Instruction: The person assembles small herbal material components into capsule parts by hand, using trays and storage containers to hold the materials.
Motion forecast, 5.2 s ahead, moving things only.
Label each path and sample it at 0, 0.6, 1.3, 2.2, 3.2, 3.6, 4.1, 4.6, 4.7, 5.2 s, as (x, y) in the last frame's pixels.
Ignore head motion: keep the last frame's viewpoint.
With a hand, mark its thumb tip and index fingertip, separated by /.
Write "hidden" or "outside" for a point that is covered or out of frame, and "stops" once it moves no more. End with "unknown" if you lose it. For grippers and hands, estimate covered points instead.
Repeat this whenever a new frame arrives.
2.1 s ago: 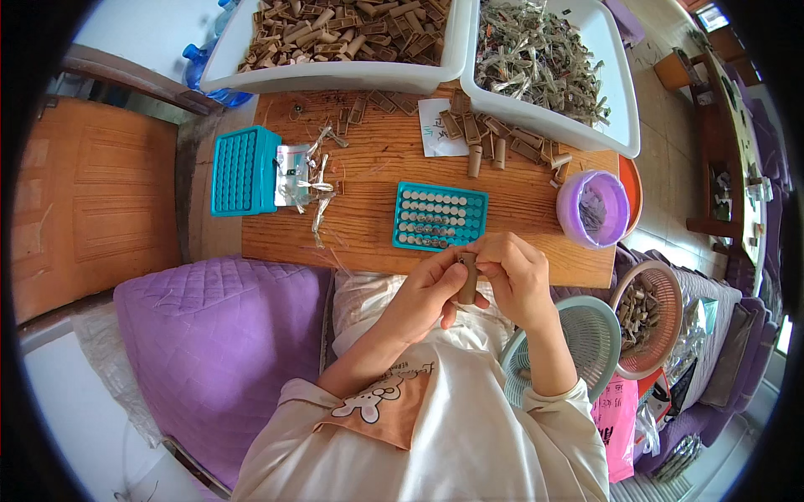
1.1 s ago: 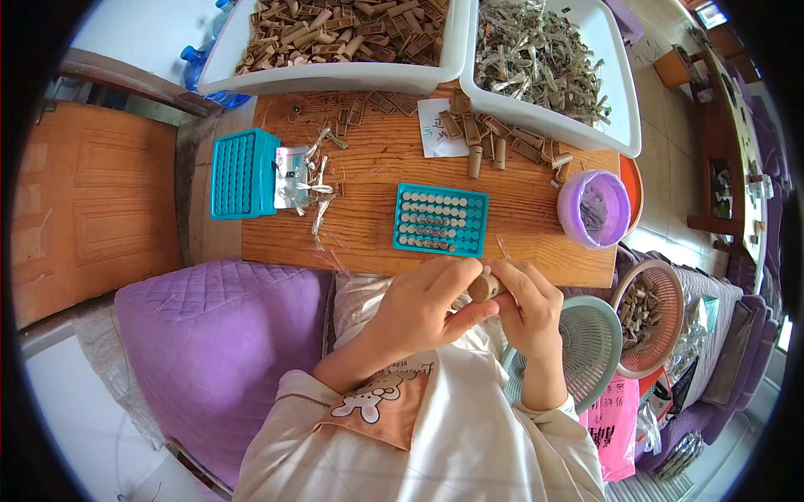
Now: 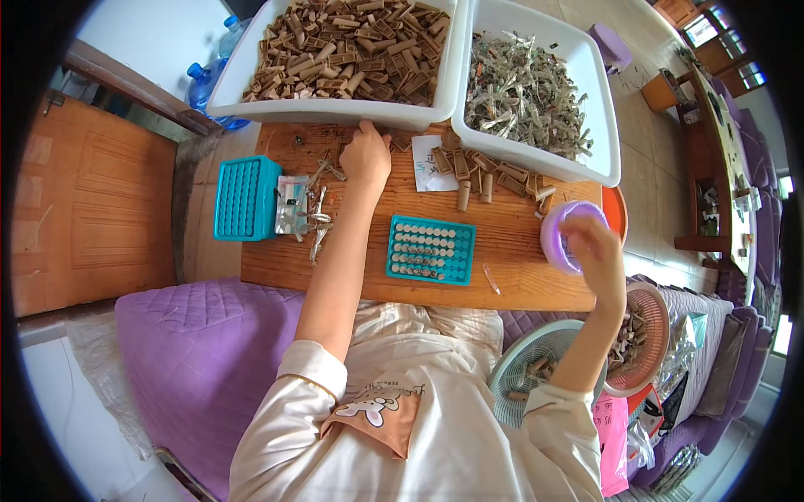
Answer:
brown capsule half-shell: hidden (378, 166) (399, 224) (413, 237) (430, 235) (458, 239) (453, 256) (436, 264) (437, 266) (437, 282)
small circuit board with wire bundle: hidden hidden (523, 41) (605, 74) (627, 73) (603, 148) (510, 256) (478, 299) (479, 298) (529, 316)
small circuit board with wire bundle: hidden hidden hidden hidden hidden (514, 232) (484, 257) (460, 160) (433, 172) (455, 168)
left hand: (387, 136)/(368, 133) (387, 167)/(383, 158) (408, 232)/(412, 217) (420, 245)/(426, 227) (445, 247)/(443, 228) (495, 238)/(480, 196) (487, 261)/(487, 249) (465, 273)/(473, 267) (471, 275)/(478, 267) (475, 283)/(477, 271)
right hand: (572, 238)/(566, 223) (483, 83)/(498, 81) (528, 41)/(523, 38) (607, 77)/(601, 72) (633, 78)/(624, 68) (606, 153)/(599, 133) (575, 208)/(552, 184) (519, 279)/(517, 267) (527, 281)/(524, 272) (544, 310)/(543, 298)

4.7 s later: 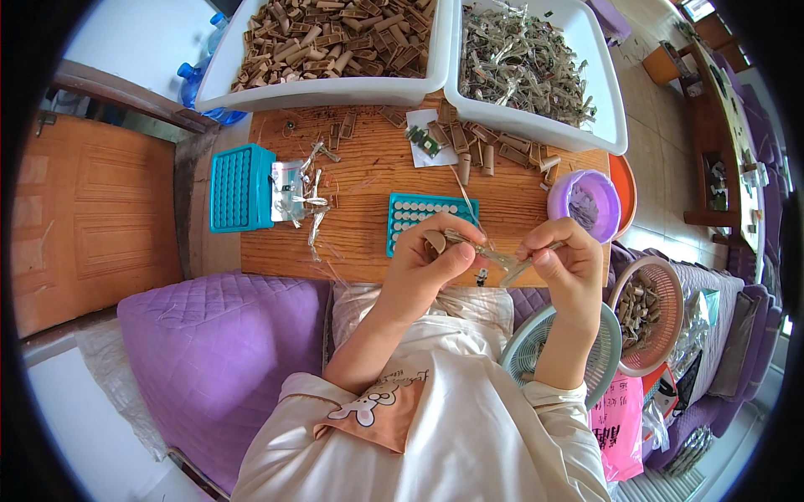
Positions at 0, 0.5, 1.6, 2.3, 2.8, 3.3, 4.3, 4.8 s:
brown capsule half-shell: (435, 242) (436, 260) (430, 263) (477, 239) (494, 230) (470, 266) (451, 254) (460, 265)
small circuit board with wire bundle: (482, 275) (537, 293) (489, 292) (510, 208) (507, 233) (503, 264) (467, 264) (468, 273)
small circuit board with wire bundle: (425, 142) (451, 137) (418, 206) (477, 132) (538, 226) stops
left hand: (472, 250)/(480, 241) (476, 259)/(479, 246) (456, 271)/(461, 268) (460, 237)/(463, 240) (515, 238)/(503, 226) (505, 268)/(506, 253) (450, 273)/(453, 228) (462, 285)/(463, 240)
right hand: (534, 254)/(531, 245) (554, 286)/(552, 273) (482, 284)/(488, 278) (543, 238)/(542, 238) (583, 264)/(580, 267) (522, 303)/(530, 269) (476, 276)/(490, 275) (469, 283)/(483, 285)

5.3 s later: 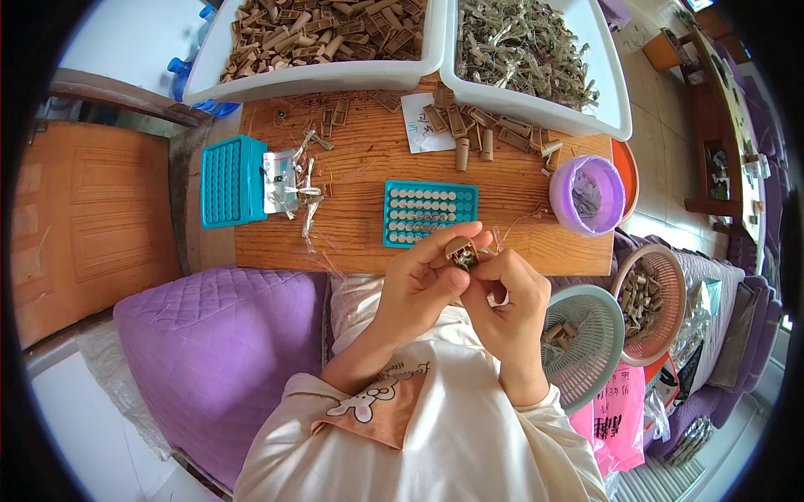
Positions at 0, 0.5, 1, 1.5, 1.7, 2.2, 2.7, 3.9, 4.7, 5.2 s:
brown capsule half-shell: (461, 251) (458, 251) (448, 240) (453, 238) (443, 237) (434, 244) (410, 233) (405, 227) (419, 254) (425, 263)
small circuit board with wire bundle: (465, 260) (462, 260) (451, 245) (455, 241) (445, 238) (432, 243) (408, 233) (405, 227) (419, 250) (425, 258)
left hand: (465, 275)/(473, 222) (447, 259)/(471, 228) (443, 245)/(456, 220) (453, 243)/(459, 213) (441, 241)/(446, 209) (424, 245)/(425, 207) (388, 234)/(399, 197) (402, 229)/(403, 203) (417, 251)/(424, 226) (427, 266)/(438, 245)
right hand: (470, 276)/(481, 278) (460, 276)/(469, 267) (454, 266)/(463, 255) (462, 255)/(471, 244) (462, 257)/(470, 240) (462, 259)/(478, 230) (447, 263)/(444, 224) (466, 217)/(466, 191) (449, 242)/(454, 227) (438, 260)/(440, 244)

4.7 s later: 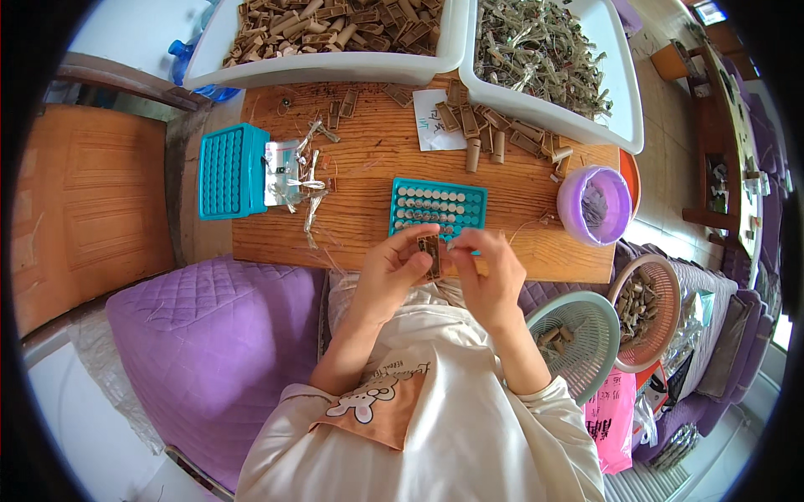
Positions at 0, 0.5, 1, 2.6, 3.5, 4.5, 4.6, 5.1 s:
brown capsule half-shell: (428, 256) (434, 265) (398, 254) (432, 265) (427, 272) (458, 310) (462, 324) (453, 305)
small circuit board with wire bundle: (428, 252) (434, 260) (398, 247) (432, 265) (428, 265) (458, 310) (462, 324) (454, 299)
left hand: (427, 253)/(433, 228) (435, 268)/(447, 247) (401, 256)/(411, 237) (430, 277)/(438, 249) (429, 271)/(440, 256) (462, 325)/(471, 304) (459, 336)/(474, 320) (456, 304)/(471, 292)
right hand: (459, 246)/(466, 231) (447, 263)/(451, 248) (468, 243)/(479, 229) (443, 271)/(449, 266) (470, 233)/(471, 227) (467, 319)/(443, 273) (468, 291)/(450, 244) (489, 134)/(484, 125)

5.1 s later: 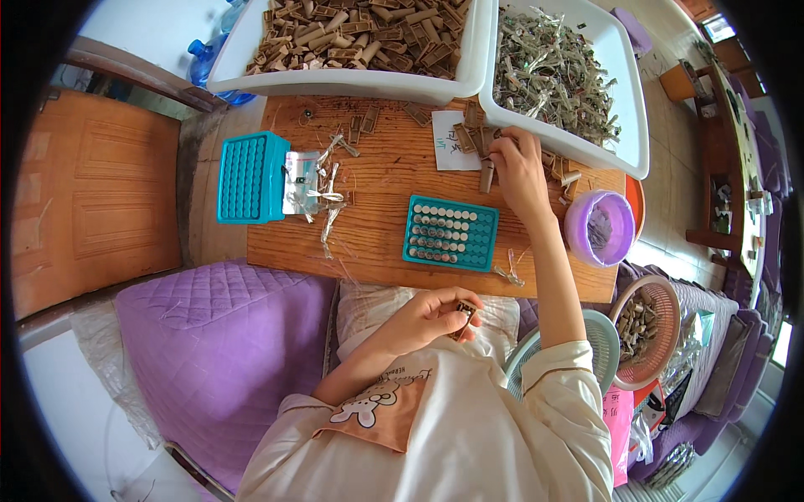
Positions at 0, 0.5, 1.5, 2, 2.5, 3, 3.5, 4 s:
brown capsule half-shell: (462, 319) (448, 275) (442, 276) (450, 282) (453, 297) (413, 258) (426, 263) (435, 268)
brown capsule cover half-shell: (499, 141) (528, 235) (470, 277) (464, 283) (462, 297) (420, 256) (432, 262) (441, 268)
small circuit board with wire bundle: (464, 314) (447, 268) (445, 277) hidden hidden hidden hidden hidden
left hand: (466, 318)/(480, 307) (452, 279)/(453, 246) (437, 289)/(441, 255) (456, 301)/(452, 262) (473, 315)/(474, 283) (403, 254)/(421, 237) (417, 256)/(437, 245) (421, 262)/(449, 247)
right hand: (502, 157)/(498, 147) (566, 224)/(544, 227) (471, 295)/(479, 267) (458, 299)/(474, 280) (446, 313)/(452, 291) (606, 221)/(605, 207) (603, 219)/(604, 213) (612, 232)/(612, 219)

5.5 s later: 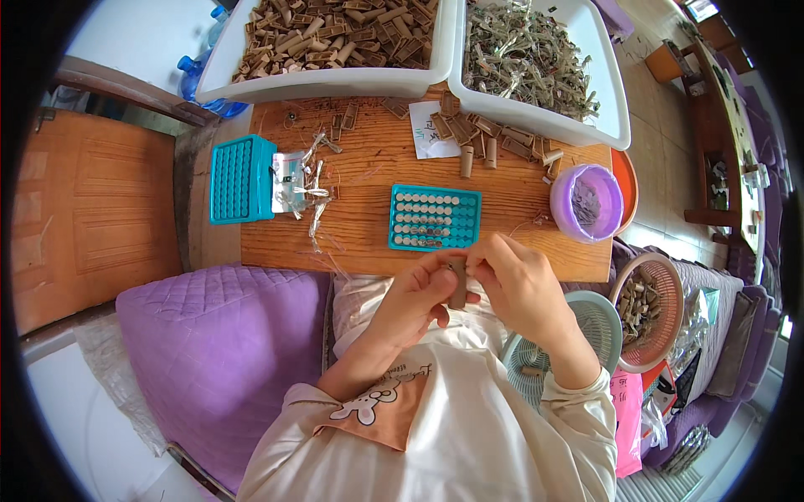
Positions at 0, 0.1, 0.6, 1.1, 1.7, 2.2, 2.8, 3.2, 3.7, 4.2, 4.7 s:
brown capsule half-shell: (454, 282) (454, 284) (454, 266) (482, 272) hidden hidden hidden hidden hidden hidden hidden
brown capsule cover half-shell: (460, 282) (460, 284) (460, 267) (489, 272) hidden hidden hidden hidden hidden hidden hidden
brown capsule half-shell: hidden hidden hidden hidden hidden (417, 35) (473, 215) (470, 252) (473, 276) (471, 277) (466, 280)
small circuit board with wire bundle: (540, 220) (540, 220) (540, 220) (540, 220) (540, 220) (514, 266) (529, 236) (504, 260) (497, 278) (491, 277) (486, 281)
left hand: (450, 271)/(469, 256) (452, 272)/(469, 257) (442, 247)/(466, 245) (478, 259)/(478, 246) (420, 42)/(410, 38) (417, 44)/(407, 34) (481, 218)/(497, 202) (463, 260)/(475, 223) (472, 300)/(487, 257) (472, 304)/(489, 256) (469, 314)/(475, 260)
right hand: (479, 271)/(482, 261) (479, 269)/(483, 261) (474, 250)/(473, 239) (484, 292)/(486, 242) (569, 339)/(566, 323) (526, 233)/(534, 226) (516, 252)/(535, 242) (487, 278)/(506, 267) (491, 295)/(496, 274) (486, 295)/(497, 288) (486, 294)/(497, 289)

